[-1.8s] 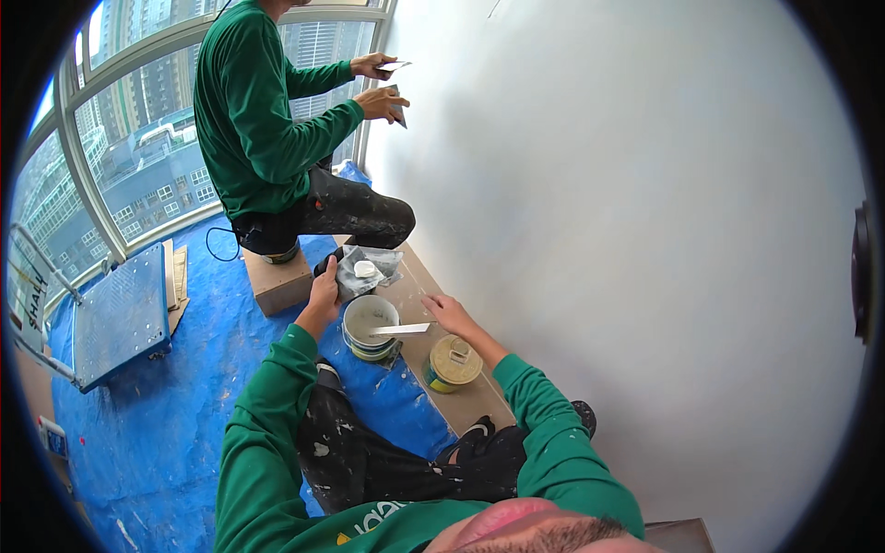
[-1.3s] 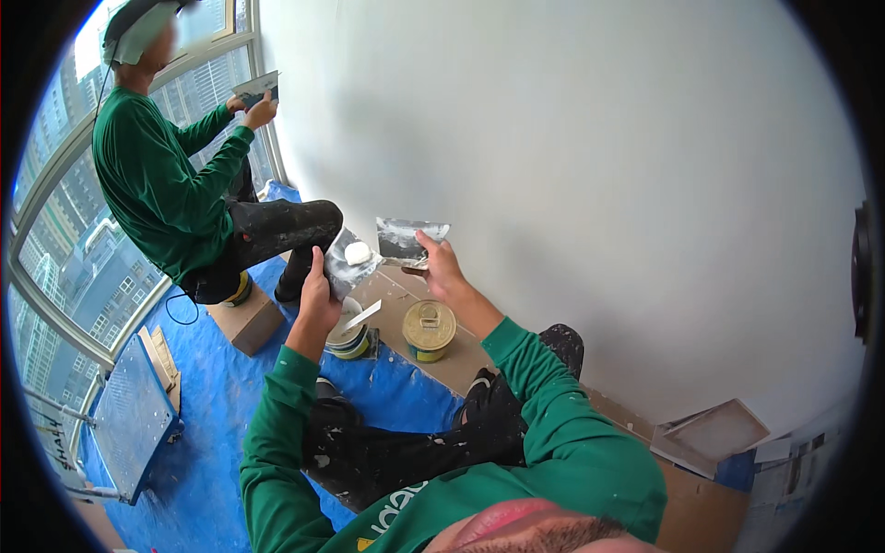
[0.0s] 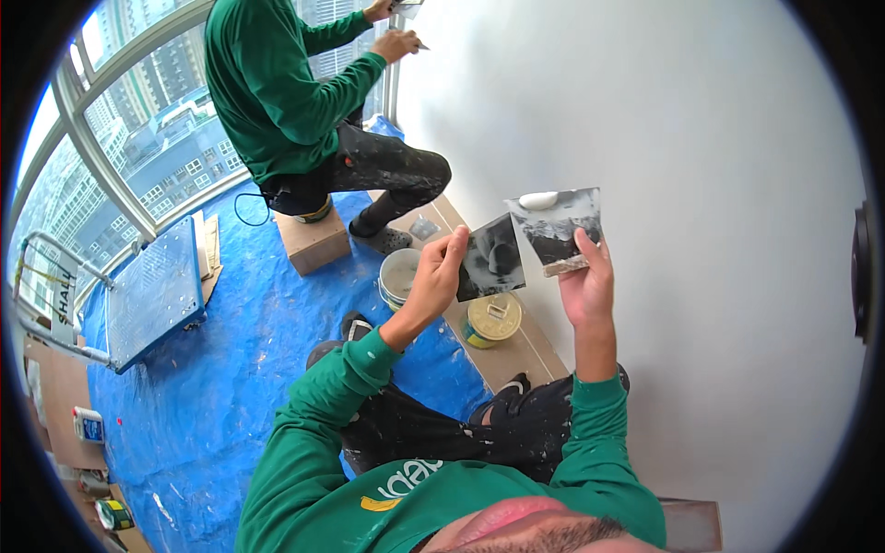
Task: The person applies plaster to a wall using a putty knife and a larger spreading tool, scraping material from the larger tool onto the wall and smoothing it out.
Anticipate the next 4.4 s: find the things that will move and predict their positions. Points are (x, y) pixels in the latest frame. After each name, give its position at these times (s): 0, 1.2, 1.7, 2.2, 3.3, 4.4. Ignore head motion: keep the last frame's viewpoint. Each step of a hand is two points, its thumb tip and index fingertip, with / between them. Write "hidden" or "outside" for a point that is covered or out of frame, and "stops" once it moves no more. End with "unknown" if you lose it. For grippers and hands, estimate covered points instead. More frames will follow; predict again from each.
metal putty blade with black grip: (488, 257) (487, 232) (490, 267) (491, 262) (495, 264) (503, 267)
metal putty blade with plaster-crusted wooden grip: (560, 228) (561, 281) (572, 253) (530, 226) (496, 217) (524, 224)
left hand: (460, 230)/(460, 254) (433, 239)/(460, 207) (472, 230)/(513, 239) (460, 228)/(491, 235) (454, 240)/(486, 246) (460, 240)/(493, 245)
right hand: (578, 234)/(578, 214) (600, 266)/(580, 261) (609, 250)/(588, 242) (592, 269)/(515, 259) (516, 275)/(492, 309) (497, 306)/(498, 314)

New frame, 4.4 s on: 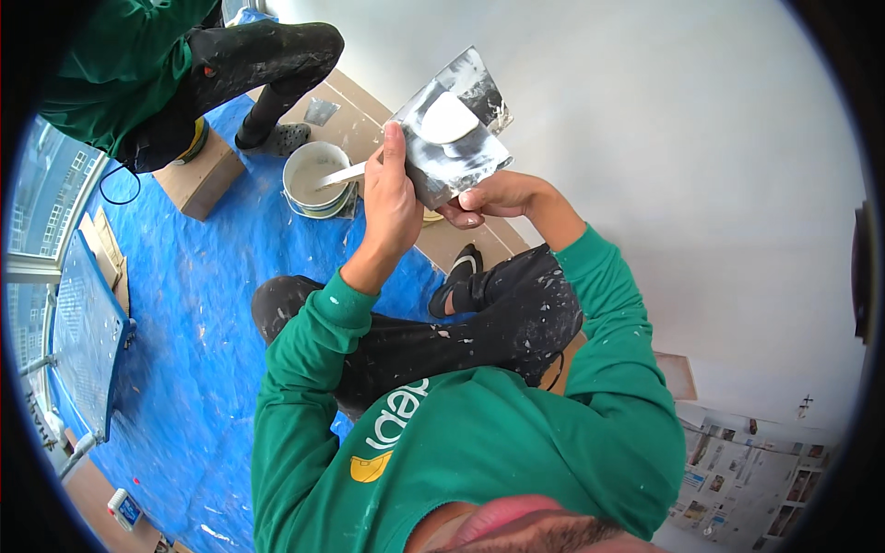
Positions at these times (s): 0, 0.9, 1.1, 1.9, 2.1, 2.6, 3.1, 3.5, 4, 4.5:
metal putty blade with black grip: (451, 148) (439, 146) (432, 142) (448, 151) (446, 149) (431, 142) (435, 146) (409, 131) (441, 149) (416, 137)
metal putty blade with plaster-crusted wooden grip: (473, 88) (494, 96) (499, 93) (460, 93) (458, 94) (477, 108) (465, 109) (461, 144) (474, 106) (528, 122)
left hand: (385, 124)/(430, 120) (388, 123)/(427, 120) (378, 121)/(423, 120) (386, 128)/(430, 128) (383, 127)/(427, 127) (374, 130)/(416, 125) (377, 132)/(416, 130) (353, 124)/(394, 113) (385, 133)/(426, 129) (357, 120)/(392, 109)
right hand: (455, 203)/(455, 209) (479, 148)/(486, 127) (482, 148)/(486, 134) (443, 176)/(447, 148) (443, 175)/(445, 153) (454, 171)/(456, 153) (443, 180)/(447, 158) (445, 178)/(446, 163) (449, 172)/(455, 154) (544, 146)/(529, 143)

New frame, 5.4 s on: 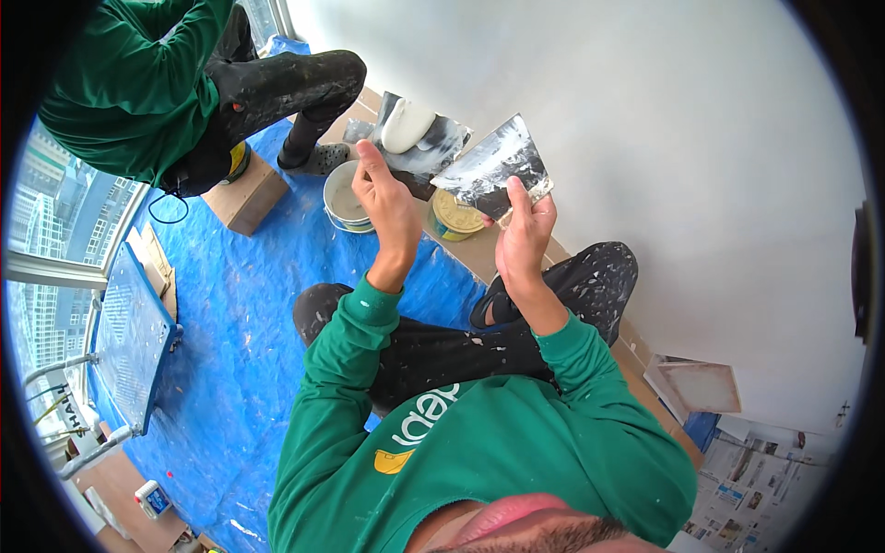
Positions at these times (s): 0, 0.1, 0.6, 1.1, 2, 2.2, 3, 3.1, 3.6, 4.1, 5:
metal putty blade with black grip: (418, 142) (417, 143) (428, 145) (457, 195) (461, 158) (485, 169) (434, 140) (433, 136) (433, 131) (439, 127) (431, 128)
metal putty blade with plaster-crusted wooden grip: (498, 169) (494, 170) (495, 170) (498, 152) (576, 140) (537, 182) hidden hidden hidden hidden (610, 69)
left hand: (359, 146)/(395, 148) (363, 150)/(398, 154) (383, 147)/(399, 185) (428, 166)/(431, 195) (413, 150)/(443, 156) (475, 216)/(478, 147) (402, 134)/(419, 156) (397, 129)/(415, 156) (393, 121)/(417, 147) (397, 113)/(427, 133) (388, 115)/(423, 127)
right hand: (517, 178)/(512, 172) (511, 177)/(507, 174) (512, 176)/(510, 173) (515, 165)/(513, 160) (579, 166)/(573, 144) (582, 178)/(559, 173) unknown

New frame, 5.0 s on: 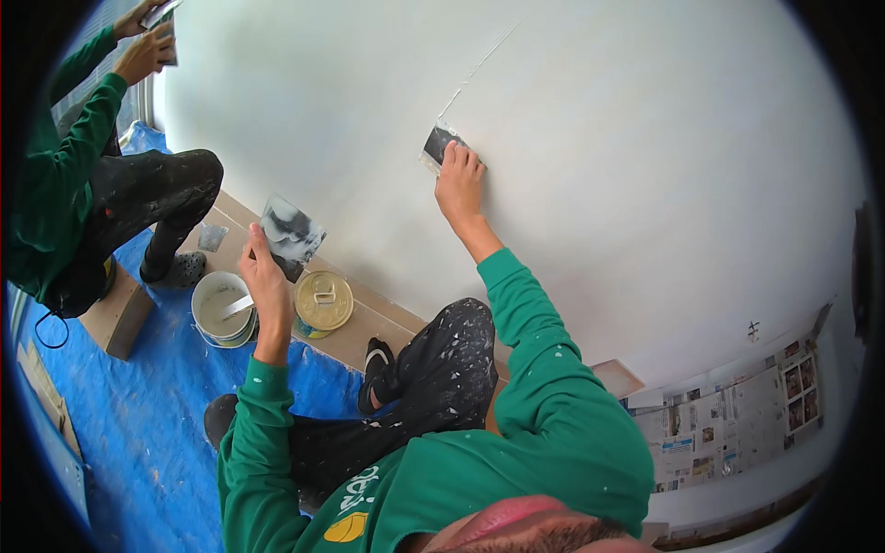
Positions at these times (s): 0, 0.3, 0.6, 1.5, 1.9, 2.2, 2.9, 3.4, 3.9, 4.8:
metal putty blade with black grip: (290, 235) (290, 238) (345, 255) (508, 244) (393, 246) (339, 251) (334, 245) (329, 241) (322, 243) (324, 267)
metal putty blade with plaster-crusted wooden grip: (444, 148) (417, 173) (443, 210) (493, 255) (532, 148) outside outside (496, 35) (417, 142) (362, 297)
left hand: (252, 226)/(282, 234) (253, 226)/(281, 226) (304, 225)/(343, 234) (490, 337)/(491, 226) (384, 277)/(386, 244) (327, 265)/(331, 249) unknown
right hand: (448, 168)/(455, 145) (424, 194)/(429, 174) (446, 238)/(440, 215) (531, 237)/(513, 237) (563, 146)/(543, 138) outside outside (501, 56)/(508, 36) (422, 161)/(426, 138) (363, 318)/(352, 298)

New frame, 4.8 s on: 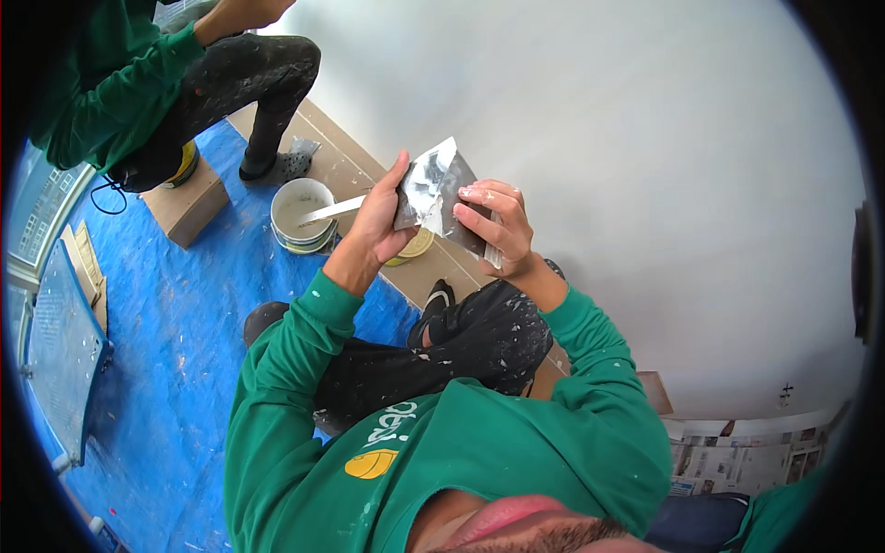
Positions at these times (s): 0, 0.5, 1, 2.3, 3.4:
metal putty blade with black grip: (426, 184) (425, 163) (476, 195) (447, 170) (416, 166)
metal putty blade with plaster-crusted wooden grip: (466, 212) (512, 172) (551, 134) outside (484, 104)
left hand: (396, 154)/(434, 167) (398, 167)/(412, 157) (460, 218)/(467, 192) (449, 182)/(449, 167) (399, 157)/(404, 160)
right hand: (460, 234)/(458, 208) (538, 171)/(521, 158) (581, 130)/(562, 124) outside (489, 121)/(490, 106)

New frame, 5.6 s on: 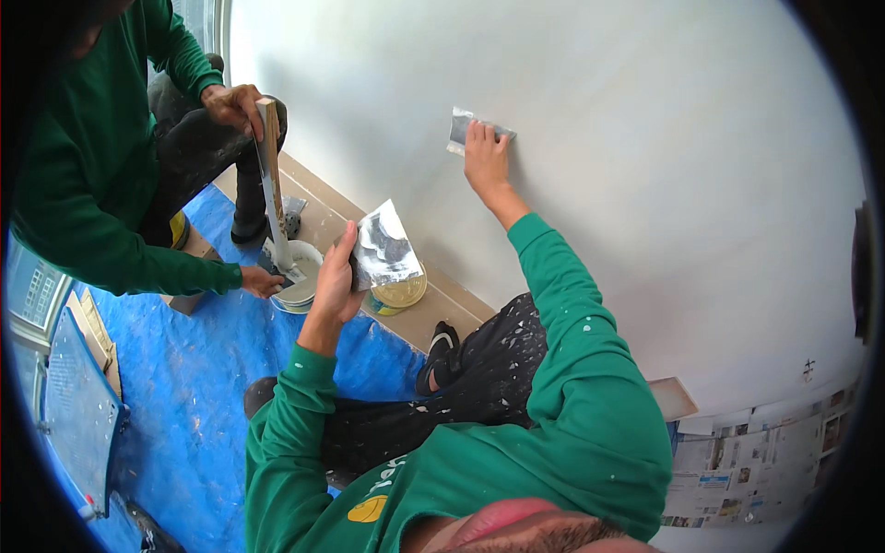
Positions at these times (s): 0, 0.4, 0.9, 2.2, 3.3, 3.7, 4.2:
metal putty blade with black grip: (383, 247) (366, 246) (379, 262) (502, 249) (479, 213) (457, 195) (521, 254)
metal putty blade with plaster-crusted wooden grip: (473, 133) (448, 237) (537, 274) (569, 310) (544, 296) (546, 283) hidden
left hand: (347, 224)/(377, 226) (326, 220)/(355, 218) (351, 236)/(377, 235) (474, 208)/(492, 221) (449, 172)/(470, 191) (417, 157)/(446, 166) (495, 203)/(514, 224)
right hand: (473, 142)/(474, 121) (451, 247)/(443, 238) (574, 276)/(552, 266) (546, 309)/(551, 328) (525, 303)/(528, 322) (520, 303)/(531, 312) (498, 250)/(495, 263)

